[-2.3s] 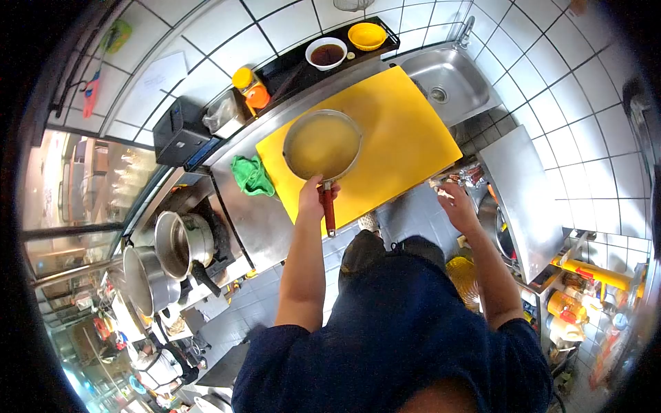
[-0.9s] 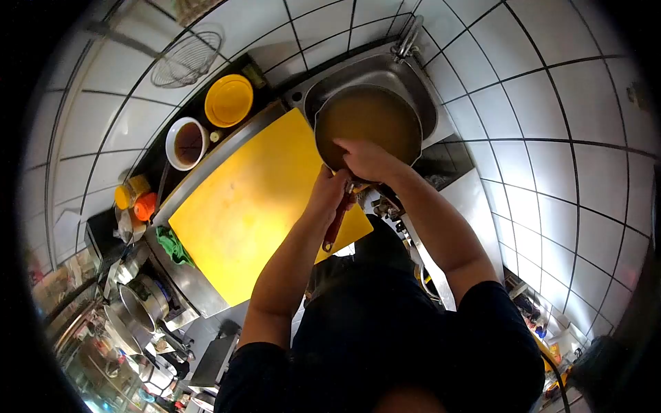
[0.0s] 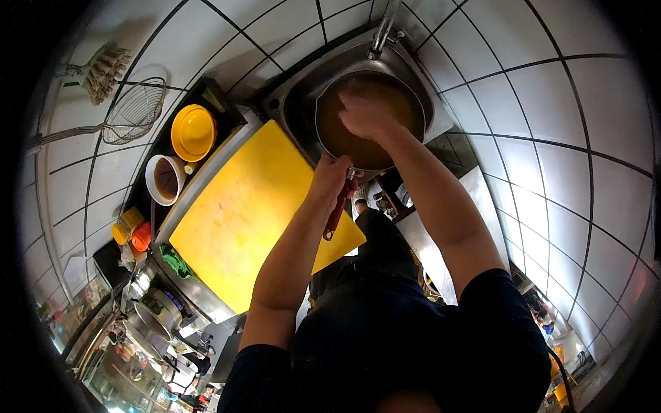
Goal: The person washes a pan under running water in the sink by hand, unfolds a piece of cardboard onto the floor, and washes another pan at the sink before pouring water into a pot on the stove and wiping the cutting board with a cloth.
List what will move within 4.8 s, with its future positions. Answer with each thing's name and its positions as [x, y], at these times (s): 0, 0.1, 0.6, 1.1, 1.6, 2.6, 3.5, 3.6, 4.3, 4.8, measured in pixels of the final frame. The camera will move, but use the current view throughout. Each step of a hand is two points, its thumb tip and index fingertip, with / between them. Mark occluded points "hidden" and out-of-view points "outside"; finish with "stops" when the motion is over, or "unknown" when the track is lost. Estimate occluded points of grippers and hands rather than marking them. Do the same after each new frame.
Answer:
metal saucepan with red handle, holding yellow grain: [370, 121] [369, 122] [359, 116] [348, 117] [343, 117] [339, 113] [338, 110] [339, 112] [341, 113] [332, 112]
left hand: [350, 160]/[345, 153] [348, 160]/[345, 155] [340, 156]/[335, 154] [332, 159]/[328, 155] [328, 158]/[327, 153] [326, 155]/[323, 150] [323, 154]/[323, 149] [324, 155]/[322, 150] [329, 156]/[330, 153] [323, 155]/[320, 151]
right hand: [343, 113]/[346, 99] [334, 118]/[336, 105] [351, 147]/[354, 149] [346, 109]/[350, 108] [316, 145]/[320, 142] [340, 114]/[344, 100] [339, 122]/[338, 114] [344, 114]/[345, 107] [333, 147]/[326, 141] [353, 127]/[348, 113]

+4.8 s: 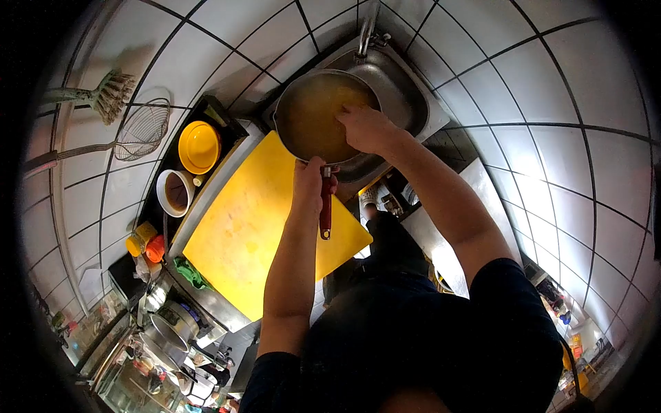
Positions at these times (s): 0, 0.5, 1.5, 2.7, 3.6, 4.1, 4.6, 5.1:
metal saucepan with red handle, holding yellow grain: [327, 118] [324, 116] [318, 115] [316, 113] [313, 111] [312, 110] [310, 108] [309, 105]
left hand: [322, 159]/[320, 156] [318, 156]/[316, 154] [315, 157]/[309, 154] [311, 157]/[302, 153] [308, 157]/[297, 151] [309, 156]/[296, 152] [305, 153]/[291, 148] [305, 152]/[284, 142]
right hand: [349, 130]/[343, 117] [344, 125]/[332, 114] [391, 95]/[380, 91] [384, 99]/[374, 90] [382, 98]/[373, 92] [383, 99]/[374, 93] [381, 100]/[371, 93] [380, 100]/[369, 92]

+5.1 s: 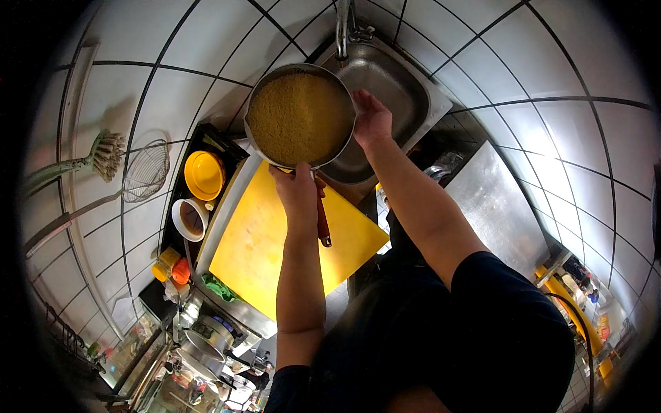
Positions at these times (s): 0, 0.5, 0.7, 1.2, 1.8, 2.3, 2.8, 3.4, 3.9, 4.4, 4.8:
metal saucepan with red handle, holding yellow grain: [301, 117] [301, 117] [301, 117] [303, 117] [304, 115] [303, 115] [327, 118] [345, 111] stops
left hand: [304, 165]/[283, 158] [304, 165]/[282, 158] [304, 165]/[282, 159] [306, 164]/[285, 158] [307, 163]/[285, 157] [306, 161]/[289, 156] [331, 157]/[328, 157] [347, 137]/[353, 141] [316, 180]/[281, 170] [289, 222]/[264, 219] [292, 220]/[269, 217]
right hand: [375, 97]/[362, 90] [374, 99]/[362, 93] [374, 99]/[362, 93] [376, 99]/[363, 93] [376, 101]/[365, 95] [377, 102]/[365, 96] [385, 84]/[383, 88] [357, 66]/[352, 58] [345, 95]/[341, 95] [338, 113]/[342, 99] [349, 109]/[356, 101]

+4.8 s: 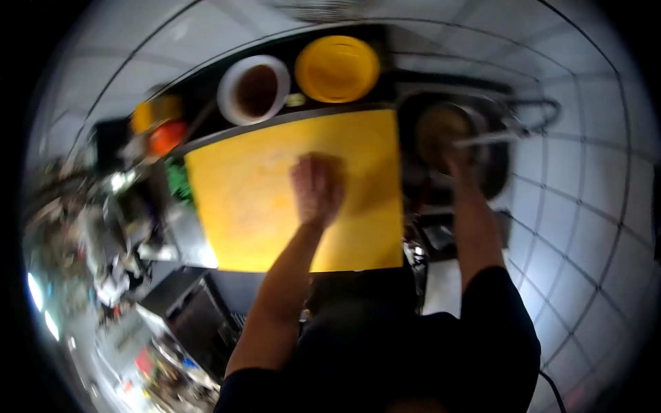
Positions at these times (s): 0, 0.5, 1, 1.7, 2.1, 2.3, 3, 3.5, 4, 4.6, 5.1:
right hand: [443, 137]/[448, 135] [428, 153]/[422, 155] [456, 133]/[454, 130] [438, 149]/[432, 149] [454, 137]/[453, 131] [447, 128]/[445, 119] [450, 162]/[444, 155] [433, 133]/[426, 119] [446, 145]/[441, 140] [421, 141]/[415, 135] [440, 127]/[438, 126]

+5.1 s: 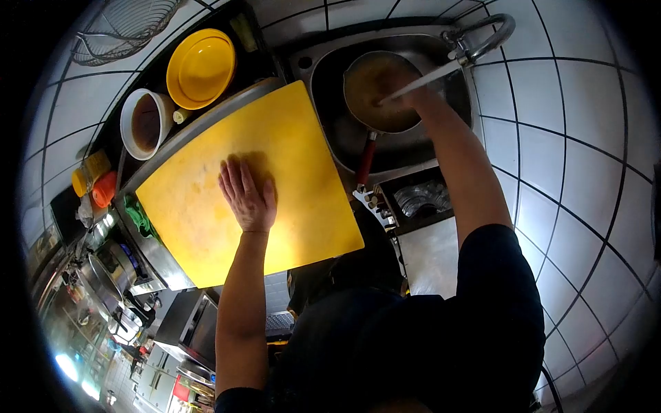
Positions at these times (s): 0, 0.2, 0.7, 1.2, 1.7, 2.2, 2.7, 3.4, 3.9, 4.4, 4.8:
right hand: [378, 82]/[377, 81] [388, 97]/[390, 83] [366, 115]/[362, 112] [395, 98]/[391, 96] [406, 69]/[402, 74] [372, 70]/[368, 74] [385, 96]/[385, 95] [458, 49]/[447, 49] [449, 92]/[457, 75] [414, 128]/[411, 133] [381, 126]/[374, 125]

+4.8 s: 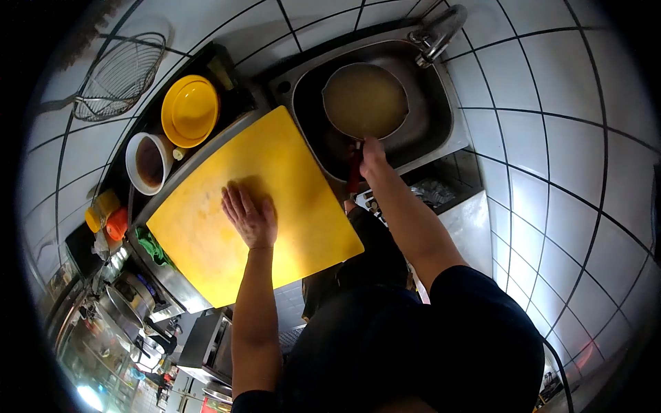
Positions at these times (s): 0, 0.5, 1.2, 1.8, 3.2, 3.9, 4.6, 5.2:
metal saucepan with red handle, holding yellow grain: [366, 102] [378, 96] [399, 106] [402, 114] [487, 244] [483, 245] [483, 269] [483, 269]
right hand: [365, 134]/[358, 134] [377, 134]/[373, 133] [404, 142]/[400, 141] [410, 153]/[403, 152] [477, 281]/[469, 276] [475, 279]/[466, 276] [479, 283]/[485, 285] [330, 306]/[332, 293]

